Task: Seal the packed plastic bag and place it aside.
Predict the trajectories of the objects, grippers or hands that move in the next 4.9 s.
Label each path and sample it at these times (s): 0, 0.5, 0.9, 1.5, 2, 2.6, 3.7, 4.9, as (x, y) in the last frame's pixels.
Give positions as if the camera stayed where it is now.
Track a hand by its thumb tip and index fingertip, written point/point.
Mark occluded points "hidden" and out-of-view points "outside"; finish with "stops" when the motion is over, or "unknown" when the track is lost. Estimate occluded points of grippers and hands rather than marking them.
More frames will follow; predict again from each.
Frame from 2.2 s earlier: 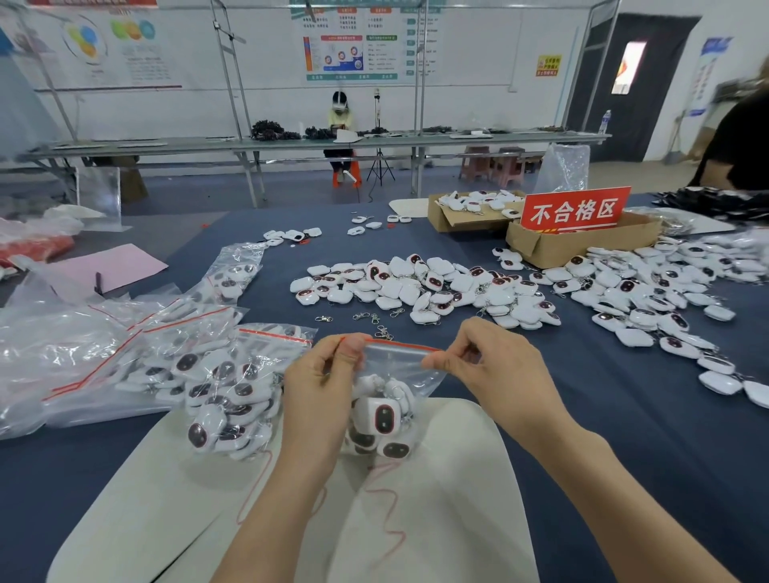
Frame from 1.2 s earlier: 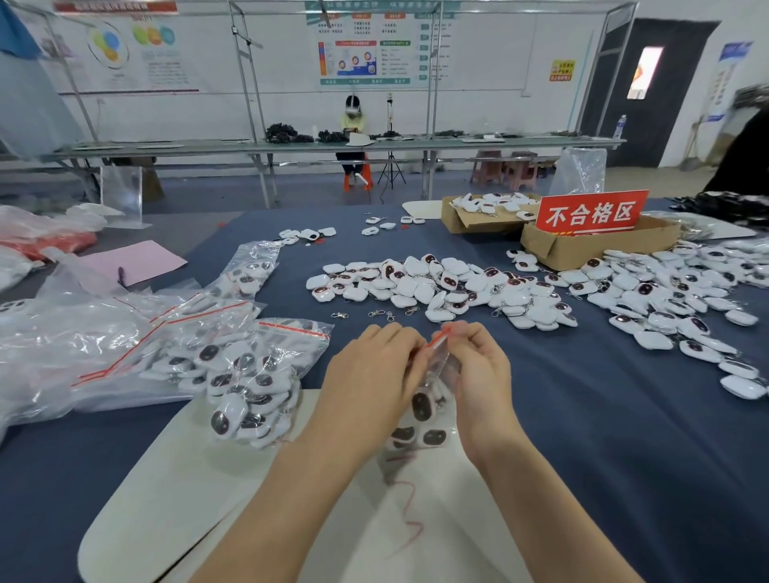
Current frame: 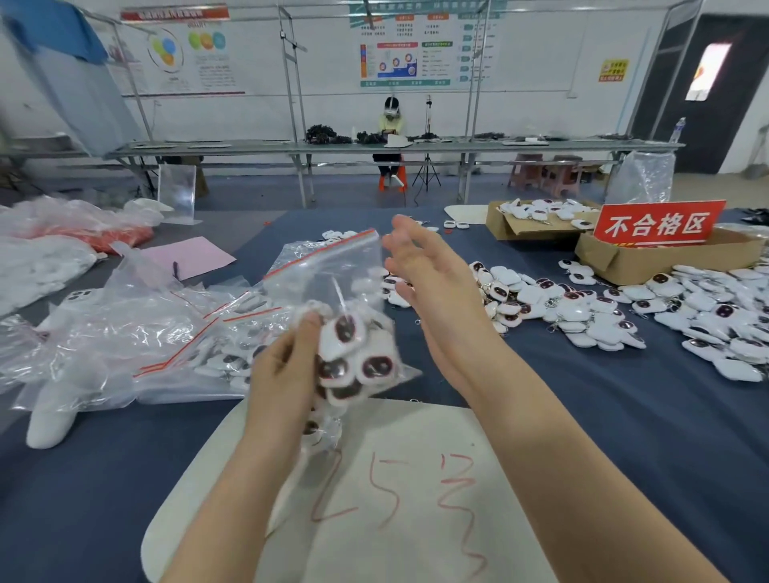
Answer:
clear zip bag full of white remotes: (342, 327) (267, 353) (222, 375) stops
clear zip bag with red strip: hidden hidden hidden (142, 336) (245, 246) (520, 305) (532, 420) (549, 418)
left hand: (313, 315)/(337, 335) (238, 311)/(224, 298) (188, 310)/(186, 314) (148, 339)/(142, 334) (243, 251)/(242, 260) (449, 312)/(437, 300) (485, 402)/(484, 413) (469, 300)/(443, 272)
right hand: (390, 231)/(384, 223) (430, 342)/(425, 326) (413, 348)/(411, 345) (351, 297)/(340, 286) (370, 284)/(361, 277) (523, 344)/(513, 346) (580, 372)/(593, 334) (482, 322)/(498, 303)

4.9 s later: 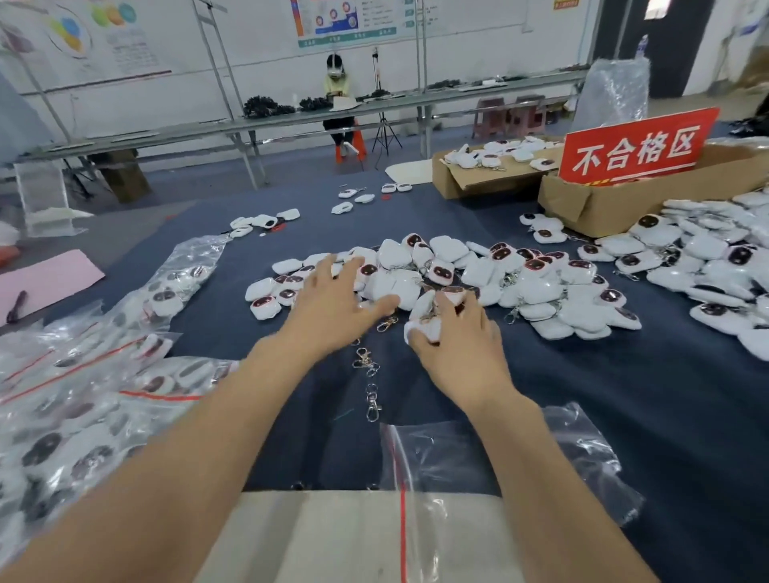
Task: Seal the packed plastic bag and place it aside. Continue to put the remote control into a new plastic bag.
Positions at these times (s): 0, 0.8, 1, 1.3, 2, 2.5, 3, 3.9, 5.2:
white keychain remote: hidden hidden (365, 327) (338, 340) (350, 311) (391, 314) (389, 337) (394, 332) (396, 318)
white keychain remote: (423, 331) (432, 336) (431, 340) (413, 349) (405, 363) (398, 375) stops
left hand: (393, 296)/(359, 258) (401, 320)/(389, 305) (387, 326)/(370, 302) (334, 333)/(337, 322) (338, 300)/(347, 268) (383, 326)/(384, 311) (371, 315)/(370, 301) (380, 320)/(395, 317) (386, 326)/(398, 299)
right hand: (413, 326)/(437, 291) (423, 331)/(420, 321) (423, 332)/(420, 328) (403, 337)/(397, 331) (357, 334)/(348, 303) (391, 330)/(372, 310) (396, 321)/(387, 321) (404, 319)/(397, 318) (388, 319)/(381, 288)

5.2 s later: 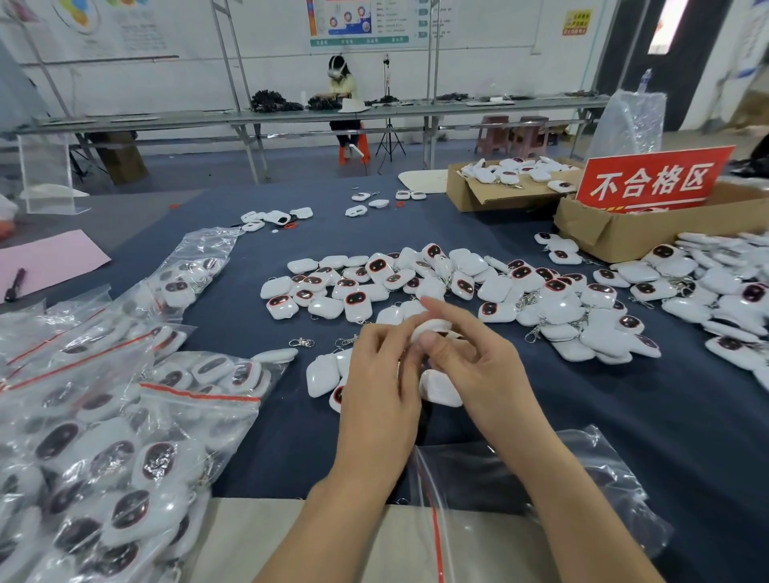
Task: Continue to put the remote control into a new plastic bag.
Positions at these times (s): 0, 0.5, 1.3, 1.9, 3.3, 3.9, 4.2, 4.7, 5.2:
clear zip bag with red strip: (535, 505) (535, 505) (535, 505) (535, 505) (535, 505) (535, 505) (531, 494) (550, 503) (559, 514)
white keychain remote: (430, 331) (433, 324) (406, 335) (421, 338) (416, 336) (384, 312) (363, 416) (406, 505) (481, 560)
left hand: (418, 337)/(433, 311) (415, 330)/(425, 320) (385, 323)/(404, 309) (410, 338)/(432, 313) (413, 346)/(428, 325) (387, 327)/(402, 308) (350, 414)/(374, 394) (366, 497)/(417, 478) (428, 541)/(482, 474)
right hand: (422, 331)/(420, 299) (440, 317)/(432, 296) (412, 350)/(410, 326) (416, 353)/(436, 336) (421, 351)/(418, 332) (437, 325)/(432, 293) (470, 445)/(405, 463) (455, 451)/(438, 479) (476, 446)/(449, 442)

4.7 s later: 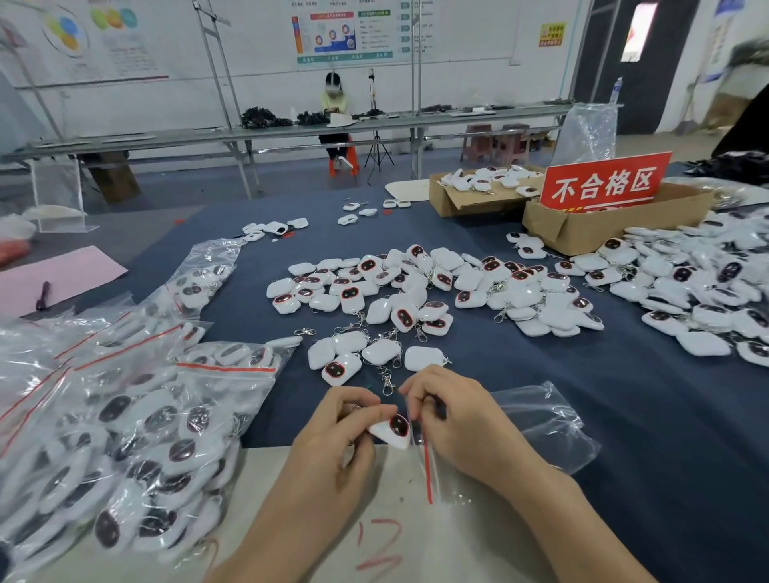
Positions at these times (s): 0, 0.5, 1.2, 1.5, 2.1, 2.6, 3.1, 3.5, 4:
clear zip bag with red strip: (505, 435) (511, 440) (509, 452) (508, 453) (491, 453) stops
white keychain remote: (392, 429) (441, 453) (467, 469) stops
white keychain remote: (341, 369) (341, 369) (341, 369) (341, 369) (347, 368) (371, 362) (404, 369) (405, 375) (415, 372)
left hand: (363, 433)/(400, 415) (408, 453)/(445, 401) (419, 473)/(430, 459) (402, 439)/(418, 424) (352, 389)/(349, 369) (369, 373)/(373, 356) (394, 367)/(411, 359) (397, 367)/(410, 360) (405, 373)/(422, 359)
right hand: (431, 401)/(416, 416) (446, 394)/(425, 391) (453, 396)/(429, 390) (443, 399)/(425, 401) (434, 390)/(399, 385) (430, 352)/(418, 337) (403, 376)/(406, 369) (410, 371)/(402, 365) (421, 361)/(409, 366)

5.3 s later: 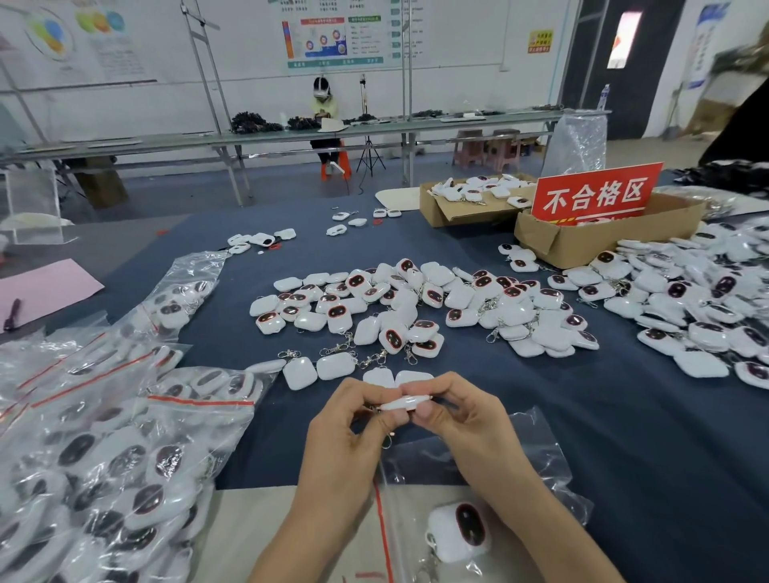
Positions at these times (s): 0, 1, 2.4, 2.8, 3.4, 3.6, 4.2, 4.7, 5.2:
white keychain remote: (406, 403) (407, 391) (400, 402) (403, 397) (403, 387) (410, 392) (402, 396) (345, 372) (349, 376)
left hand: (399, 412)/(404, 402) (399, 405)/(399, 382) (385, 408)/(387, 379) (393, 402)/(401, 375) (408, 400)/(397, 366) (418, 415)/(407, 366) (397, 411)/(402, 394) (336, 368)/(347, 354) (355, 386)/(351, 364)
right hand: (416, 405)/(406, 394) (419, 394)/(410, 361) (412, 405)/(421, 393) (419, 395)/(425, 389) (429, 378)/(413, 367) (425, 389)/(417, 372) (424, 391)/(425, 380) (417, 394)/(404, 378) (414, 456)/(388, 485)

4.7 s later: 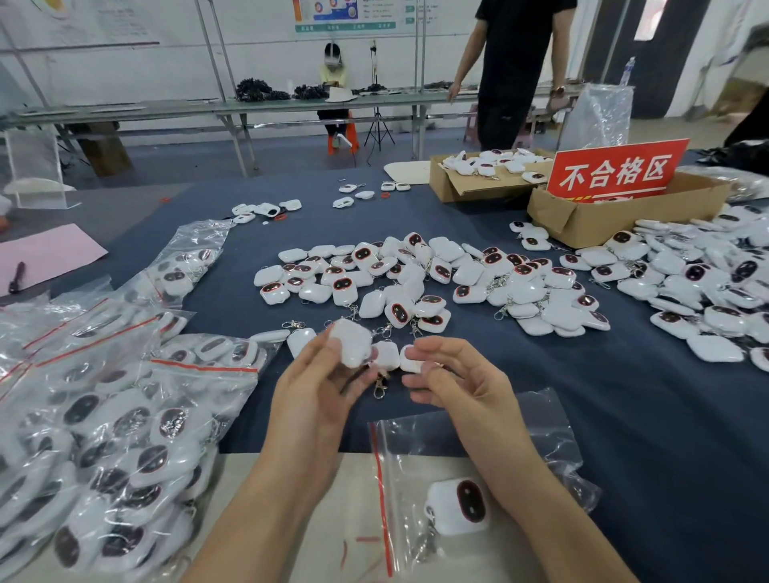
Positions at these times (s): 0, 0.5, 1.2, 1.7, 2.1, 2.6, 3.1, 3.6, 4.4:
clear zip bag with red strip: (478, 478) (492, 477) (510, 457) (506, 452) (486, 457) stops
white keychain remote: (350, 343) (354, 347) (447, 433) (457, 439) (465, 443) stops
white keychain remote: (384, 355) (384, 355) (384, 355) (384, 355) (384, 355) (405, 359) (418, 361) stops
left hand: (341, 338)/(352, 324) (360, 357)/(356, 334) (427, 410)/(438, 373) (425, 388)/(426, 427) (379, 374)/(379, 355) (401, 346)/(401, 376) (409, 357)/(420, 349) (413, 358)/(425, 351) (424, 368)/(432, 353)
right hand: (423, 367)/(410, 351) (417, 428)/(391, 455) (457, 389)/(436, 386) (443, 391)/(426, 392) (462, 352)/(447, 330) (433, 350)/(425, 329) (423, 359)/(425, 346) (424, 360)/(423, 347) (431, 354)/(423, 348)

